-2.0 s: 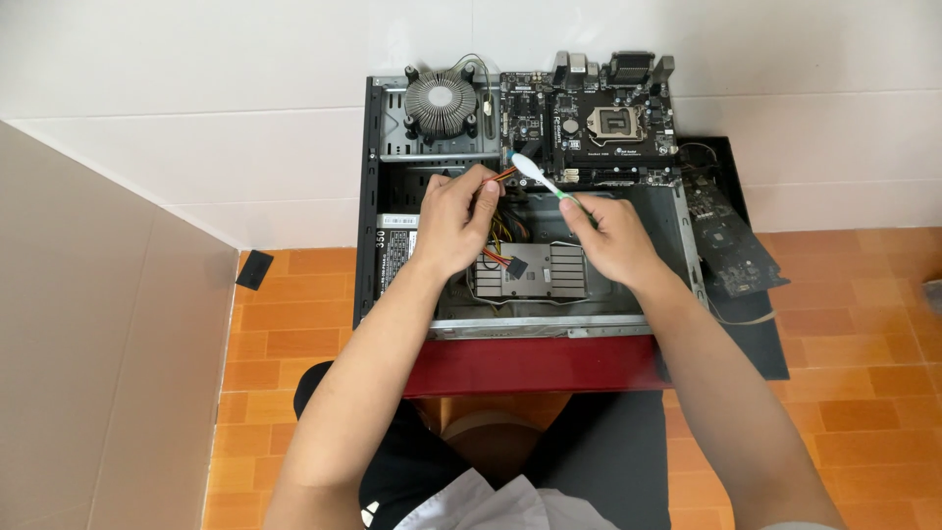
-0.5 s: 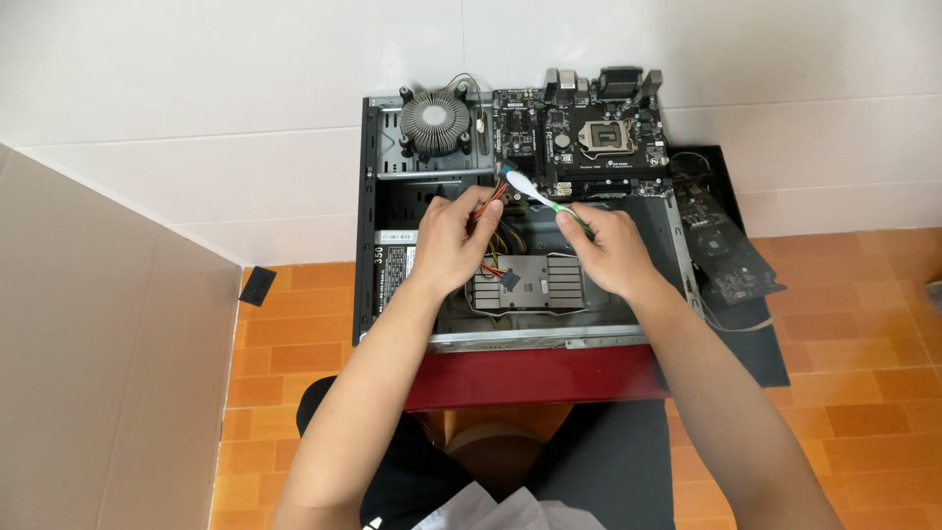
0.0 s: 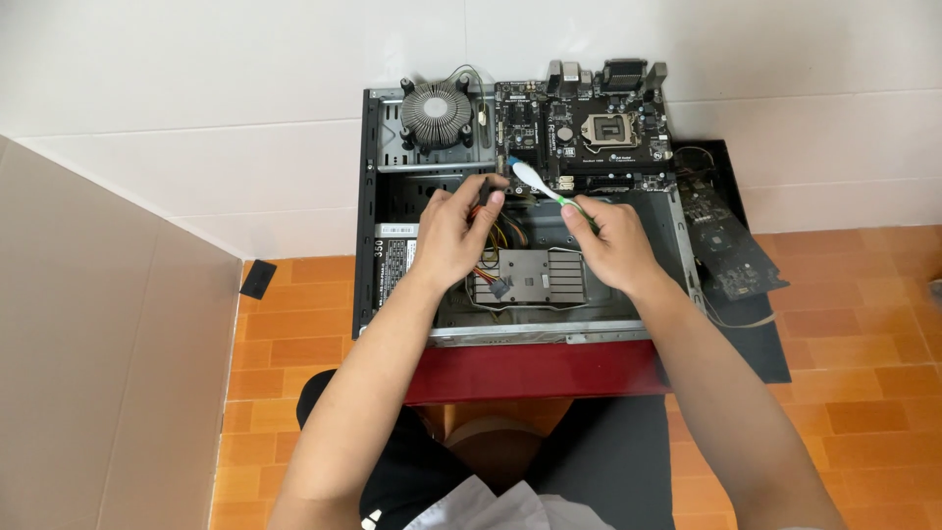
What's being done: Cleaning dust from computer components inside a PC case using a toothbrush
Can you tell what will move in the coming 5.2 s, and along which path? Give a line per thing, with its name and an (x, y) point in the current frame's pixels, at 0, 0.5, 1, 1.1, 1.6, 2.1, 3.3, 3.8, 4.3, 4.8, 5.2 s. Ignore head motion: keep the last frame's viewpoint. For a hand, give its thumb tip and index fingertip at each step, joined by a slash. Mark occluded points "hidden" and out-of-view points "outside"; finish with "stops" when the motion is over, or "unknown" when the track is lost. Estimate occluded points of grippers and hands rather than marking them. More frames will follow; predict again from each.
green and white toothbrush: (556, 197) (543, 212) (536, 221) (537, 218) (540, 213) stops
left hand: (498, 197)/(507, 184) (494, 205)/(501, 195) (498, 201)/(507, 192) (497, 197)/(507, 179) (495, 202)/(507, 188) (498, 202)/(510, 192) (489, 204)/(506, 176) (495, 200)/(494, 175) (499, 202)/(493, 180) (498, 202)/(489, 198) (498, 200)/(486, 200)
right hand: (565, 209)/(582, 244) (553, 220)/(576, 253) (546, 229)/(568, 259) (547, 228)/(569, 258) (551, 222)/(577, 254) (551, 222)/(577, 255) (550, 220)/(584, 254) stops

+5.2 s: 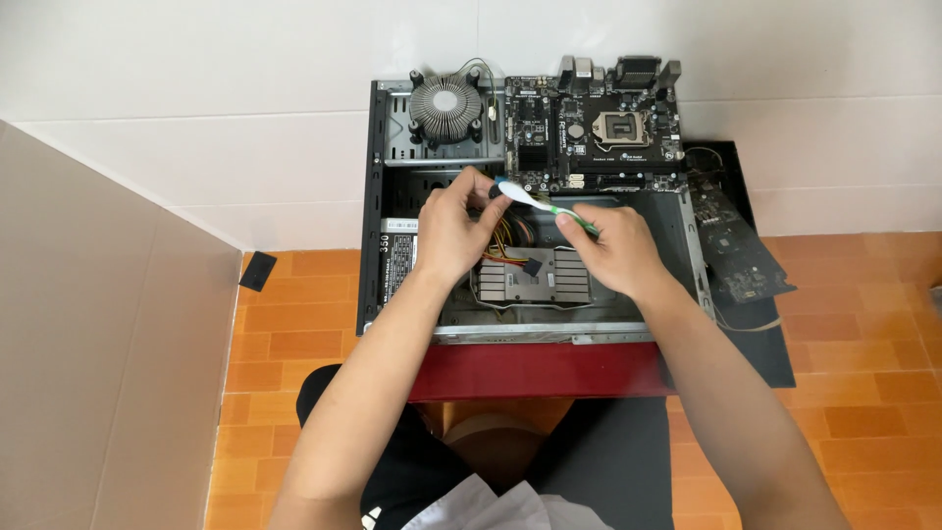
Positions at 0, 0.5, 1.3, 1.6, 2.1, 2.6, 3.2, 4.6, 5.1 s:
left hand: (507, 197)/(495, 197) (508, 200)/(495, 199) (509, 197)/(495, 197) (506, 199)/(492, 198) (509, 198)/(495, 196) (527, 230)/(521, 222) (531, 240)/(534, 226) (516, 202)/(505, 194) (515, 203)/(507, 187)
right hand: (560, 217)/(594, 249) (560, 217)/(592, 248) (562, 214)/(592, 250) (563, 216)/(592, 250) (565, 212)/(594, 248) (552, 227)/(568, 243) (546, 237)/(559, 247) (565, 212)/(581, 241) (563, 214)/(583, 244)

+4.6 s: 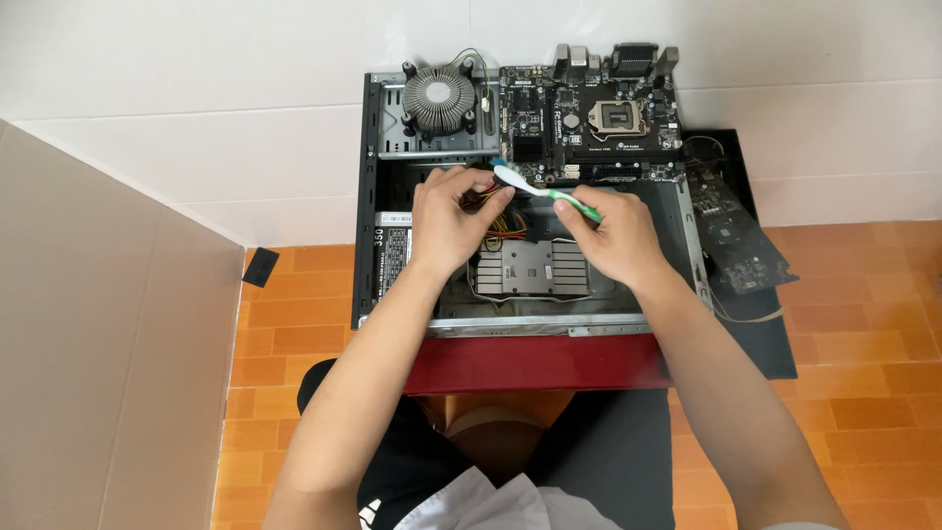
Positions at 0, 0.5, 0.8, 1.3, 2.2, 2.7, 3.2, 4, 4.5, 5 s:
left hand: (509, 194)/(498, 186) (509, 194)/(501, 179) (508, 194)/(500, 174) (503, 189)/(491, 182) (479, 175)/(500, 185) (486, 175)/(503, 189) (484, 175)/(501, 185) (499, 185)/(495, 189) stops

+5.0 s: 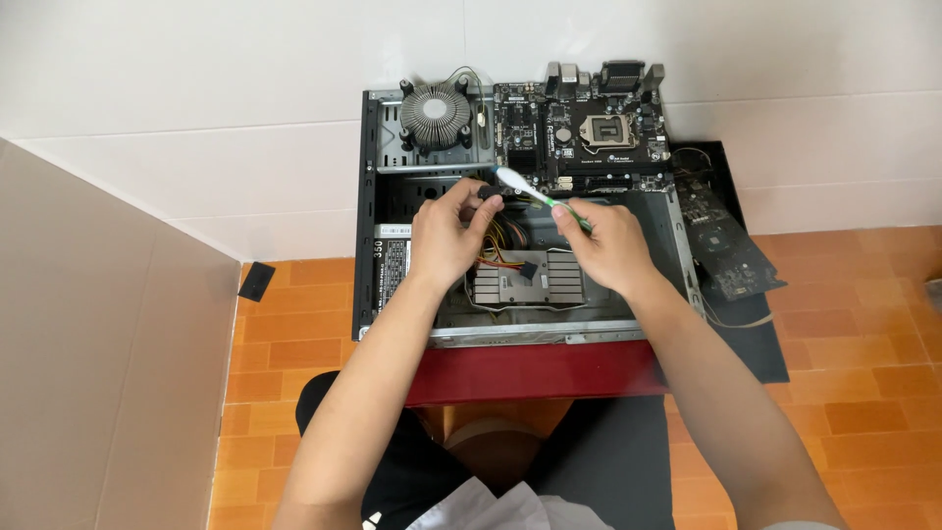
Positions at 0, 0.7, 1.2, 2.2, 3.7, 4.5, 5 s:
green and white toothbrush: (545, 200) (543, 208) (548, 200) (545, 206) (532, 222) (553, 194) (562, 187)
left hand: (496, 198)/(494, 200) (495, 199)/(494, 199) (498, 202)/(494, 201) (501, 201)/(492, 205) (532, 240)/(536, 221) (500, 205)/(504, 214) (502, 200)/(504, 207)
right hand: (558, 213)/(563, 240) (553, 219)/(564, 246) (556, 215)/(572, 246) (554, 215)/(581, 247) (545, 231)/(554, 246) (562, 211)/(570, 229) (569, 202)/(577, 224)

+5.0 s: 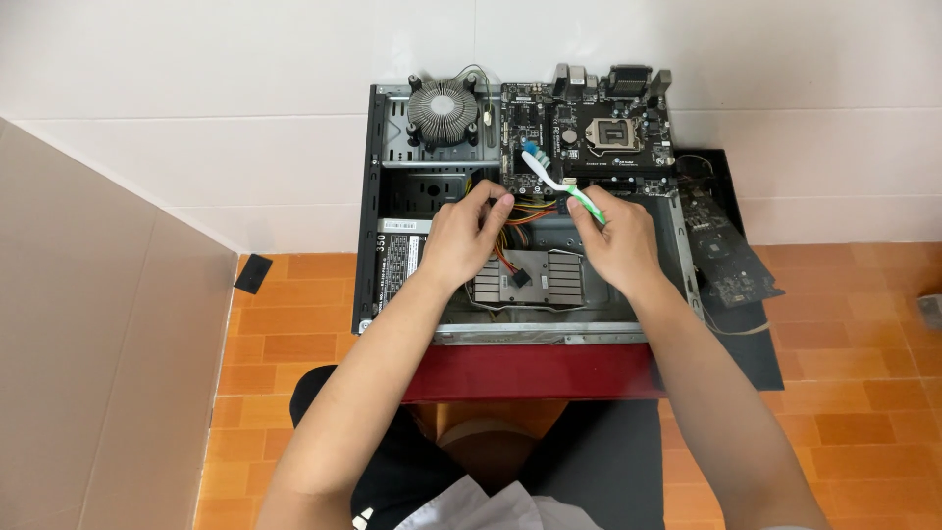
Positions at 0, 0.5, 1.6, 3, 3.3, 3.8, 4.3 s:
green and white toothbrush: (567, 188) (582, 199) (562, 200) (551, 211) (551, 211) (558, 205) (565, 198)
left hand: (507, 199)/(508, 206) (524, 220)/(525, 213) (501, 192)/(500, 210) (487, 194)/(502, 185) (489, 194)/(490, 185) (485, 192)/(485, 177) (485, 193)/(484, 177)
right hand: (573, 203)/(580, 226) (577, 208)/(581, 231) (573, 214)/(576, 239) (566, 222)/(564, 246) (566, 223)/(563, 248) (569, 222)/(564, 249) (573, 214)/(568, 243)

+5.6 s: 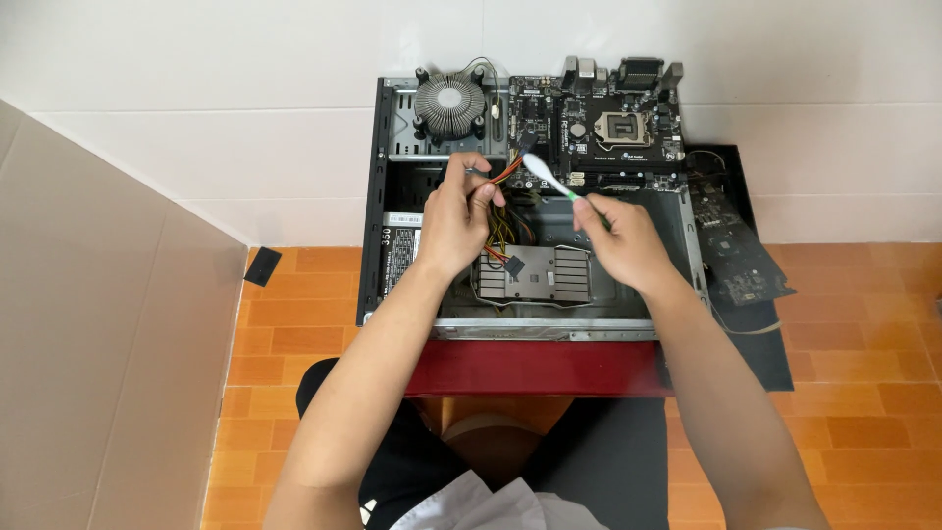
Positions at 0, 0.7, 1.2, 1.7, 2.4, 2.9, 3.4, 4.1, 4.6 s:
green and white toothbrush: (570, 194) (571, 192) (560, 202) (555, 212) stops

